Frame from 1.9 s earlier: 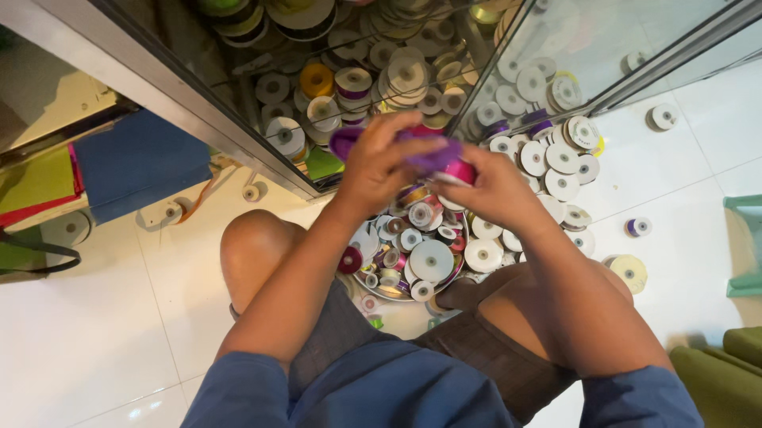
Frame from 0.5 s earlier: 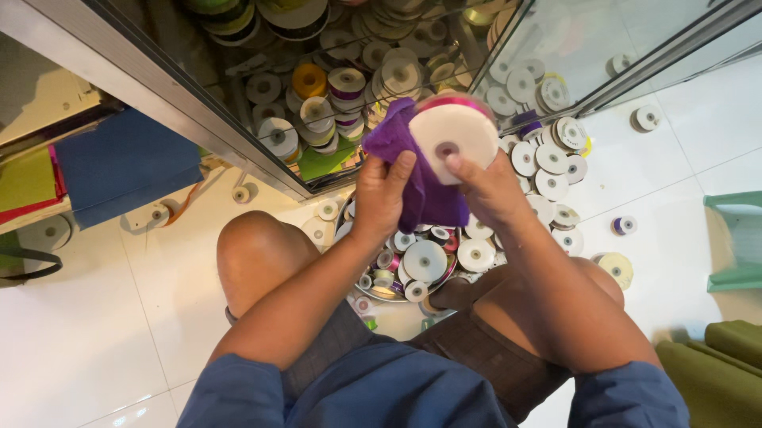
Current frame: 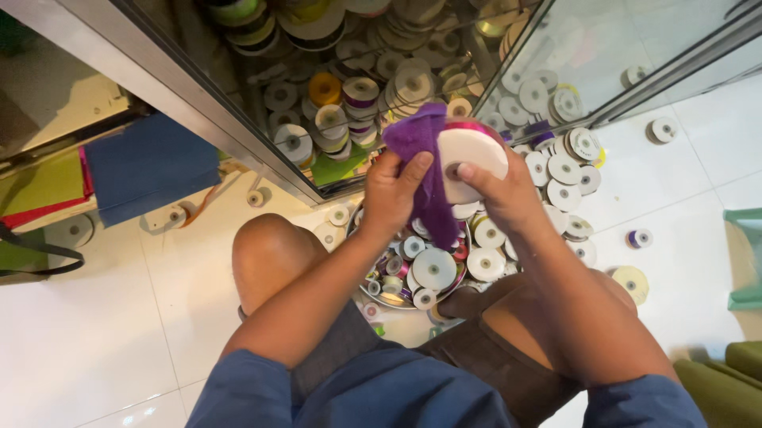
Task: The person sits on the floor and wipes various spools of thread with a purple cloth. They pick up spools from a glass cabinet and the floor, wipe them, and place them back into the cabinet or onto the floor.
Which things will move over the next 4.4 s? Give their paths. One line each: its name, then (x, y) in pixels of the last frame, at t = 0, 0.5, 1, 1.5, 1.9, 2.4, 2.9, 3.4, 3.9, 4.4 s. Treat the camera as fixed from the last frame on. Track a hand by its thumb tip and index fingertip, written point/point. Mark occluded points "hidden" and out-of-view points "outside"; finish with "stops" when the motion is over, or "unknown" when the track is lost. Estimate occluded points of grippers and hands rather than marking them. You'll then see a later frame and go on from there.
purple cloth: (421, 160) (429, 187) (421, 168) (412, 163) (407, 146) (380, 145) (427, 167) (412, 158) (425, 157) (430, 155)
white spool of pink ribbon: (470, 162) (456, 210) (468, 143) (465, 154) (456, 165) (519, 124) (464, 153) (452, 156) (471, 136) (437, 143)
left hand: (435, 169)/(438, 162) (452, 203)/(453, 185) (433, 166)/(432, 162) (429, 169)/(430, 168) (429, 163)/(420, 158) (359, 147)/(388, 150) (421, 178)/(422, 130) (407, 172)/(431, 157) (432, 185)/(448, 138) (441, 167)/(453, 128)
right hand: (450, 171)/(460, 145) (445, 216)/(439, 194) (481, 149)/(494, 128) (459, 163)/(470, 141) (457, 167)/(460, 147) (557, 124)/(512, 137) (482, 154)/(468, 135) (473, 150)/(466, 144) (488, 152)/(494, 133) (443, 176)/(446, 149)

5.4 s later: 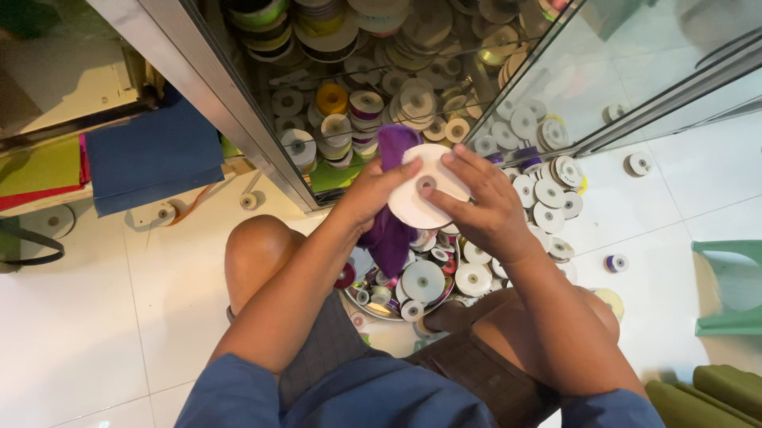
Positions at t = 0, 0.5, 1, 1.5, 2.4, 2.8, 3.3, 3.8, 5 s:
purple cloth: (391, 214) (374, 221) (370, 195) (378, 163) (391, 160) (368, 155) (399, 159) (410, 172) (439, 153)
white spool of pink ribbon: (427, 187) (421, 169) outside outside stops
white spool of pink ribbon: hidden hidden hidden hidden hidden (471, 75) (448, 163) (442, 171) (456, 175)
left hand: (423, 171)/(425, 168) (393, 151)/(395, 161) (402, 168)/(385, 166) (404, 164)/(389, 164) (412, 169)/(399, 166) (369, 126)/(384, 137) (454, 149)/(457, 114) (439, 136)/(446, 100) (442, 135)/(445, 101)
right hand: (438, 202)/(427, 200) (429, 189)/(429, 166) outside/(398, 4) (383, 47)/(388, 9) outside (475, 106)/(496, 79) (461, 159)/(451, 146) (483, 152)/(445, 137) (477, 164)/(452, 143)

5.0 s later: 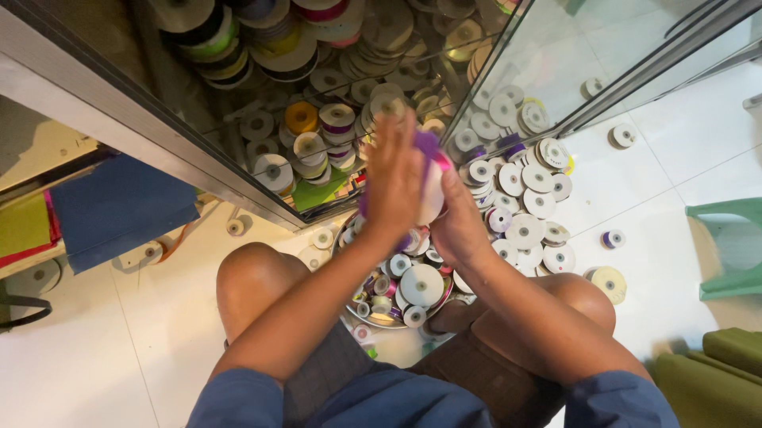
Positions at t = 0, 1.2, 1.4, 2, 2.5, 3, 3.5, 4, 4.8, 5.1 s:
purple cloth: (411, 166) (410, 178) (446, 188) (433, 170) (417, 198) (406, 247) (397, 216) (396, 253) (437, 223) (461, 186)
white spool of pink ribbon: (431, 187) (428, 173) (440, 167) (451, 192) (432, 211) (437, 198) (465, 185) (450, 194) (383, 145) (422, 171)
left hand: (411, 148)/(410, 112) (397, 168)/(417, 155) (452, 208)/(470, 170) (437, 178)/(434, 130) (409, 164)/(436, 135) (426, 181)/(445, 161) (438, 200)/(440, 176) (447, 202)/(443, 190) (377, 150)/(372, 137) (412, 170)/(423, 164)
right hand: (450, 174)/(423, 153) (448, 165)/(452, 138) (490, 166)/(450, 156) (478, 179)/(454, 163) (446, 202)/(427, 167) (414, 209)/(405, 180) (476, 192)/(465, 156) (489, 172)/(481, 170) (448, 211)/(456, 216) (467, 188)/(457, 164)

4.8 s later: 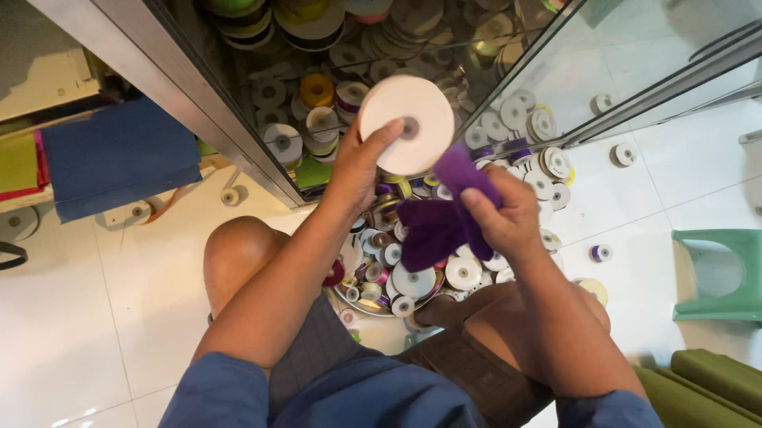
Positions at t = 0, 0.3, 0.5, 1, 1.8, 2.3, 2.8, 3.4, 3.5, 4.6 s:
purple cloth: (450, 212) (479, 177) (480, 172) (483, 186) (420, 208) (460, 194) (435, 209) (446, 206) (434, 213) (427, 215)
white spool of pink ribbon: (406, 125) (441, 157) (441, 163) (441, 170) (438, 163) (430, 157) (433, 162) stops
left hand: (401, 129)/(394, 115) (432, 155)/(442, 151) (403, 137)/(452, 145) (421, 146)/(455, 146) (408, 127)/(449, 137) (403, 131)/(440, 115) (417, 134)/(449, 129) (426, 142)/(449, 128) (417, 138)/(444, 130) (425, 144)/(443, 119)
right hand: (463, 202)/(469, 207) (485, 181)/(479, 154) (473, 187)/(480, 161) (479, 173)/(488, 163) (418, 214)/(419, 203) (482, 170)/(481, 152) (444, 183)/(447, 174) (449, 181)/(447, 171) (446, 180)/(442, 176) (439, 182)/(442, 175)

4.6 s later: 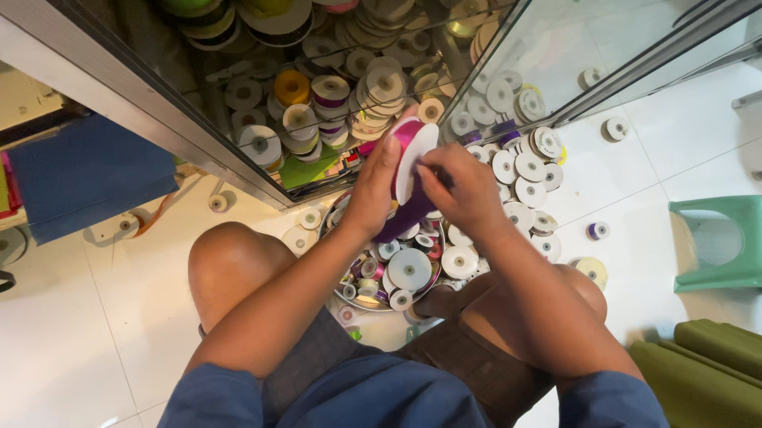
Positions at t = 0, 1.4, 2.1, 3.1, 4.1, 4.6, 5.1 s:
purple cloth: (411, 209) (429, 189) (461, 161) (531, 143) (423, 190) (445, 213) (458, 183)
white spool of pink ribbon: (412, 159) (409, 164) (396, 137) (398, 151) (419, 143) (423, 175) (431, 161)
left hand: (397, 137)/(417, 109) (420, 167)/(437, 154) (413, 154)/(398, 133) (404, 175)/(399, 144) (412, 163)/(402, 135) (428, 186)/(416, 173) (422, 163)/(413, 161)
right hand: (421, 175)/(424, 167) (430, 139)/(424, 128) (484, 116)/(484, 113) (470, 144)/(478, 128) (437, 175)/(436, 147) (447, 186)/(441, 161) (453, 165)/(451, 151)

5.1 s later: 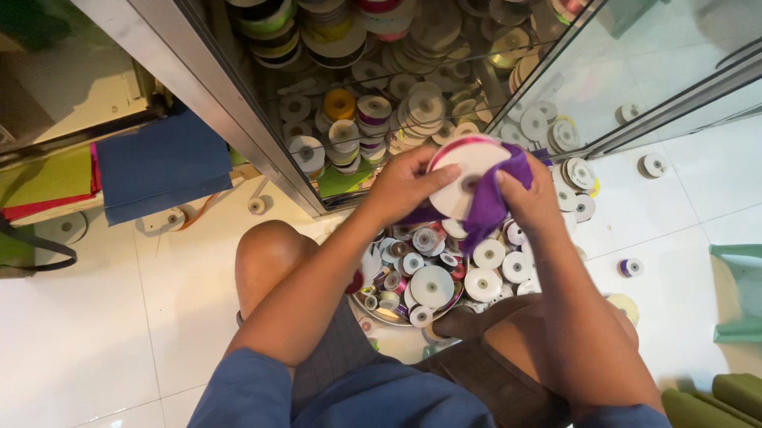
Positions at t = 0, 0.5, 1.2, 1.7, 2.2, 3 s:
purple cloth: (492, 200) (446, 211) (496, 187) (471, 189) (473, 195) (470, 197)
white spool of pink ribbon: (469, 176) (453, 143) (472, 148) (392, 3) outside outside
left hand: (461, 177)/(451, 175) (440, 155)/(434, 150) (449, 174)/(435, 139) (394, 24)/(381, 30) (386, 17)/(386, 8) (400, 12)/(404, 17)
right hand: (489, 182)/(487, 169) (459, 187)/(455, 184) (503, 162)/(502, 153) (498, 174)/(500, 161) (485, 183)/(486, 173) (482, 185)/(481, 178)

